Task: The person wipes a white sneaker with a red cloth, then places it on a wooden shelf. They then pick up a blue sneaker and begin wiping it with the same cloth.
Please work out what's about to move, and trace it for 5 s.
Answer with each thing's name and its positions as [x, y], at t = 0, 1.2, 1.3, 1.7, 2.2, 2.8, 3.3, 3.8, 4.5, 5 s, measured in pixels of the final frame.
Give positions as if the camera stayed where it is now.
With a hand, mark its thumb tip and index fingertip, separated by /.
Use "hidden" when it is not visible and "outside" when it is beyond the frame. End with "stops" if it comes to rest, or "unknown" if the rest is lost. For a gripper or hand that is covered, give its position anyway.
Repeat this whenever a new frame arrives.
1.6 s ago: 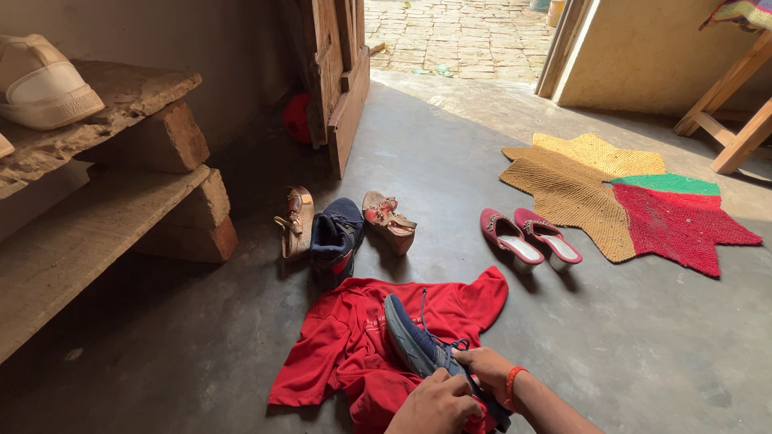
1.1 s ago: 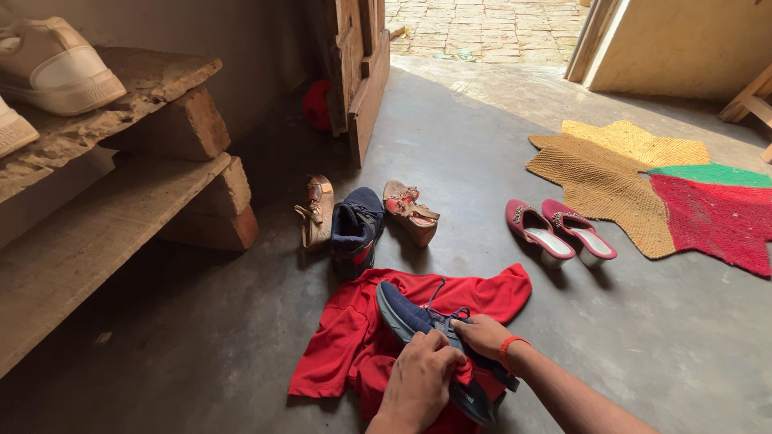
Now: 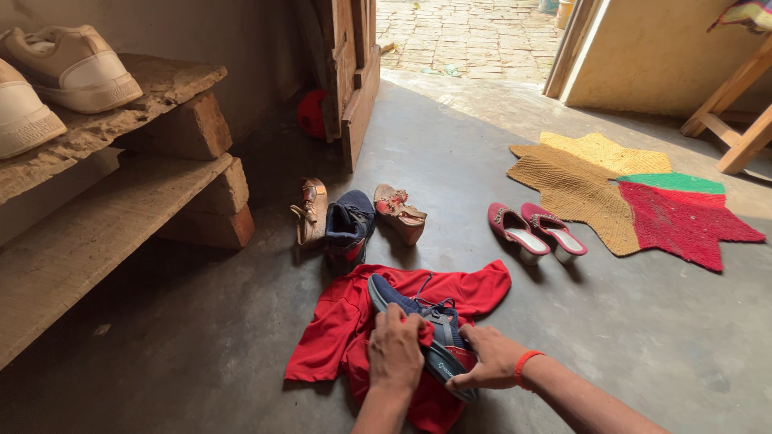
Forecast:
navy blue sneaker: [432, 333] [432, 291] [427, 290] [417, 294] [374, 289] [379, 286] [391, 289] [422, 302] [441, 296] [430, 306]
red cloth: [362, 334] [410, 339] [414, 337] [409, 336] [404, 322] [411, 312] [406, 312] [390, 294] [377, 298] [378, 296]
left hand: [413, 336]/[422, 327] [407, 288]/[404, 270] [409, 288]/[404, 271] [381, 301]/[376, 289] [323, 265]/[313, 264] [352, 307]/[346, 294] [376, 296]/[372, 280] [382, 291]/[377, 272] [418, 297]/[413, 290] [398, 304]/[396, 293]
right hand: [455, 390]/[464, 336] [431, 311]/[419, 263] [420, 304]/[410, 257] [414, 265]/[414, 232] [343, 251]/[347, 219] [357, 235]/[376, 215] [378, 235]/[397, 218] [403, 244]/[424, 227] [415, 254]/[437, 226] [402, 262]/[425, 230]

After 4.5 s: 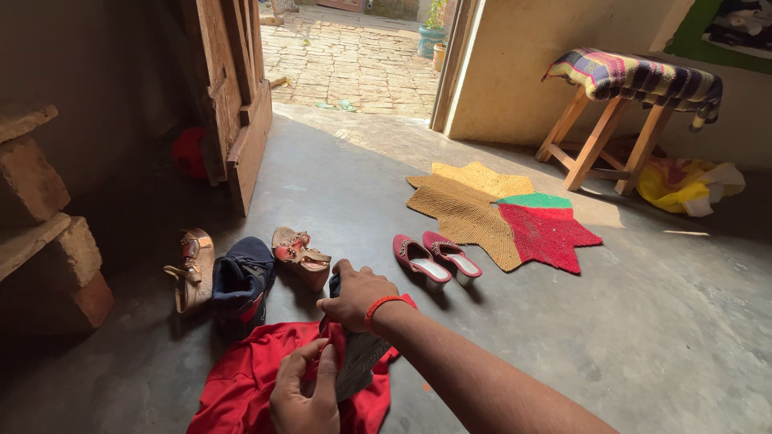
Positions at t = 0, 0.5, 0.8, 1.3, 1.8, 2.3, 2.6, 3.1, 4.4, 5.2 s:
navy blue sneaker: [353, 347] [342, 362] [342, 366] [341, 366] [351, 357] [350, 364] [345, 370] [351, 365] [359, 359] [352, 362]
red cloth: [280, 364] [283, 360] [269, 362] [305, 363] [283, 363] [290, 361] [293, 367] [294, 361] [304, 354] [300, 358]
left hand: [327, 354]/[322, 346] [307, 364]/[303, 352] [291, 360]/[286, 344] [298, 354]/[294, 344] [318, 355]/[313, 341] [313, 359]/[308, 348] [302, 377]/[297, 366] [319, 362]/[313, 355] [321, 370]/[315, 369] [304, 373]/[304, 369]
right hand: [319, 306]/[342, 269] [306, 318]/[329, 276] [289, 357]/[316, 281] [279, 332]/[304, 284] [312, 307]/[326, 281] [297, 321]/[323, 280] [289, 333]/[318, 286] [304, 315]/[324, 282] [334, 296]/[353, 277] [328, 301]/[344, 273]

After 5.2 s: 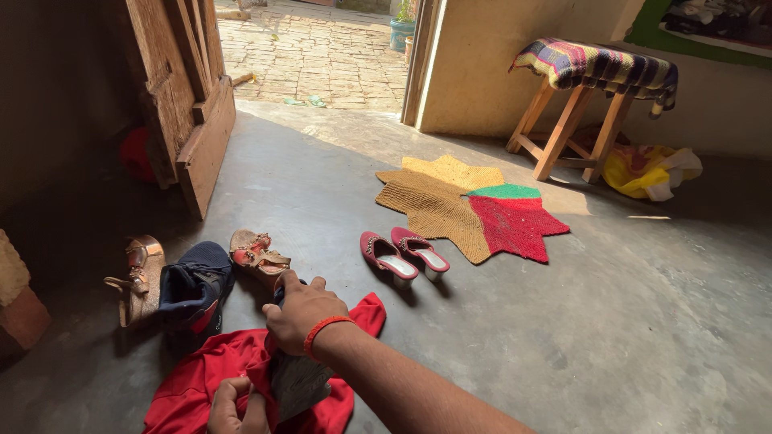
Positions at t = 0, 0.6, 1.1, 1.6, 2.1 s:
navy blue sneaker: [298, 371] [302, 372] [313, 371] [312, 365] [311, 363]
left hand: [256, 384]/[255, 380] [268, 390]/[265, 390] [283, 378]/[277, 378] [314, 370]/[286, 333] [282, 364]/[267, 342]
right hand: [269, 309]/[290, 277] [269, 306]/[287, 287] [272, 301]/[282, 292] [288, 311]/[287, 300] [296, 313]/[297, 305]

